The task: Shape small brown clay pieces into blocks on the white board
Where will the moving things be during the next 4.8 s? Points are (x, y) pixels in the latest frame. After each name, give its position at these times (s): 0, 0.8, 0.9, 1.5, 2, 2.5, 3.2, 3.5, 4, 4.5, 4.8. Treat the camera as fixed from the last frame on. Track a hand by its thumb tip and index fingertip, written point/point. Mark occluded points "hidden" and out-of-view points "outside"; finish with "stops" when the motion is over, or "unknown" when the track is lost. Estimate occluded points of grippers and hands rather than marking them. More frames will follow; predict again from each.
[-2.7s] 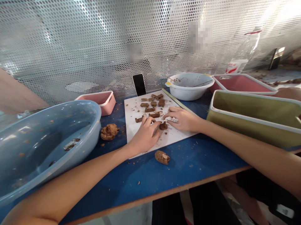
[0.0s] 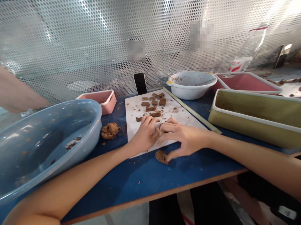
oval brown clay lump: (162, 157) (163, 158) (163, 158) (163, 157) (164, 156) (163, 150) (161, 132) stops
thin brown clay strip: hidden hidden hidden hidden hidden hidden hidden hidden hidden (171, 115) (177, 119)
left hand: (158, 128)/(161, 125) (158, 127)/(161, 124) (159, 127)/(161, 124) (158, 127)/(161, 126) (169, 155)/(175, 152) (174, 161)/(173, 152) (170, 139)/(165, 125) (172, 140)/(164, 126) (172, 139)/(164, 133) stops
right hand: (165, 159)/(160, 146) (166, 157)/(161, 155) (166, 156)/(161, 154) (167, 125)/(166, 126) (172, 116)/(174, 118) (173, 112)/(169, 108) (165, 135)/(168, 133) (165, 134)/(168, 135) (165, 130)/(171, 134) (168, 118)/(166, 118) (168, 121)/(173, 125)

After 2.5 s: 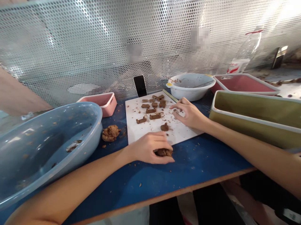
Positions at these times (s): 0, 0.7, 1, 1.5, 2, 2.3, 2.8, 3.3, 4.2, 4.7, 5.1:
oval brown clay lump: (164, 152) (162, 134) (161, 135) (162, 134) (162, 134) (162, 133) (162, 134) (162, 134) (156, 139) stops
thin brown clay strip: hidden hidden hidden hidden (171, 117) (177, 121) (174, 124) (181, 125) (171, 121) (172, 126) (175, 126)
left hand: (175, 162)/(173, 154) (171, 141)/(165, 127) (172, 141)/(164, 128) (172, 141)/(165, 135) (171, 138)/(166, 133) (171, 138)/(166, 133) (170, 138)/(167, 133) (170, 138)/(167, 133) (155, 127)/(157, 130) stops
right hand: (173, 113)/(169, 110) (165, 137)/(168, 135) (165, 136)/(168, 137) (165, 132)/(171, 136) (168, 120)/(166, 119) (168, 122)/(173, 127) (167, 129)/(165, 129) (169, 126)/(178, 132) (168, 122)/(169, 124) (169, 122)/(171, 128) (170, 120)/(174, 128)

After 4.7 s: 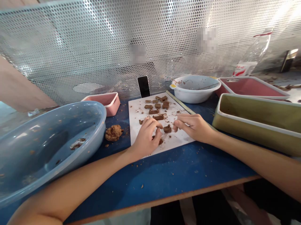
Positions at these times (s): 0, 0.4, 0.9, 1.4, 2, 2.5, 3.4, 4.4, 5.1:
thin brown clay strip: (175, 128) (179, 128) (175, 123) (162, 120) (161, 125) hidden hidden hidden (175, 117)
left hand: (158, 129)/(161, 131) (158, 129)/(162, 131) (158, 129)/(162, 131) (155, 122)/(159, 123) (163, 127)/(160, 133) (162, 126)/(159, 130) (163, 127)/(161, 131) stops
right hand: (172, 123)/(175, 130) (174, 122)/(177, 130) (171, 125)/(172, 127) (162, 123)/(162, 121) (163, 129)/(162, 129) (172, 124)/(166, 125) (170, 124)/(169, 126) (168, 118)/(171, 121) (168, 120)/(167, 121)

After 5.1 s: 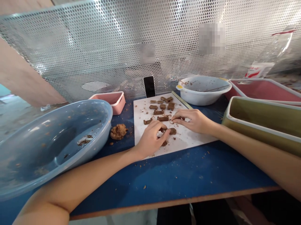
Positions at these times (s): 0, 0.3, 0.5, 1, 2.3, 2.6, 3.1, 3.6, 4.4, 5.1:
thin brown clay strip: (181, 119) (180, 120) hidden hidden (177, 123) (172, 125) (170, 125) (168, 125) (171, 125) (178, 125)
small brown clay bit: (162, 130) (162, 130) (162, 131) (162, 131) (164, 127) (162, 127) (160, 127) (157, 127) stops
left hand: (168, 130)/(165, 134) (169, 130)/(166, 134) (168, 130)/(165, 134) (169, 130)/(166, 134) (169, 127)/(170, 127) (169, 126)/(171, 125) (169, 126)/(169, 129) stops
right hand: (173, 122)/(172, 122) (173, 123)/(171, 124) (173, 123)/(175, 126) (174, 122)/(174, 125) (174, 128)/(171, 118) (173, 129)/(165, 121) (169, 131)/(163, 121) (170, 128)/(164, 123) stops

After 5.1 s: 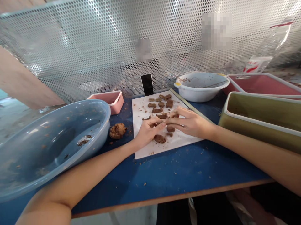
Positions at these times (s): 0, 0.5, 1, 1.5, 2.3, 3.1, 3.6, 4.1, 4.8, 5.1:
thin brown clay strip: (177, 122) (182, 121) (182, 117) (177, 114) (179, 118) (178, 122) hidden hidden (178, 119) (179, 118)
left hand: (167, 123)/(167, 125) (159, 122)/(164, 121) (159, 122)/(162, 122) (159, 123)/(162, 123) stops
right hand: (171, 125)/(164, 122) (171, 120)/(177, 126) (173, 115)/(175, 119) (172, 116)/(173, 117) (174, 121)/(171, 122) (174, 124)/(170, 126) (174, 123)/(172, 126) (174, 124)/(171, 127) (175, 121)/(172, 122) (171, 122)/(176, 124)

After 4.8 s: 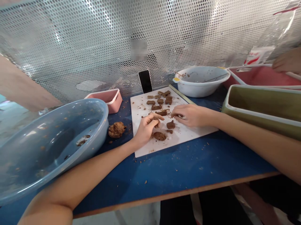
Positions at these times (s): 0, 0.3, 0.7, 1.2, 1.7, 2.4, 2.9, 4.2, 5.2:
left hand: (158, 122)/(163, 121) (159, 122)/(163, 122) (159, 122)/(164, 122) (159, 122)/(163, 123) (159, 122)/(163, 123) (163, 121)/(168, 126) (163, 120)/(168, 125) (165, 122)/(168, 128) (164, 122)/(167, 128)

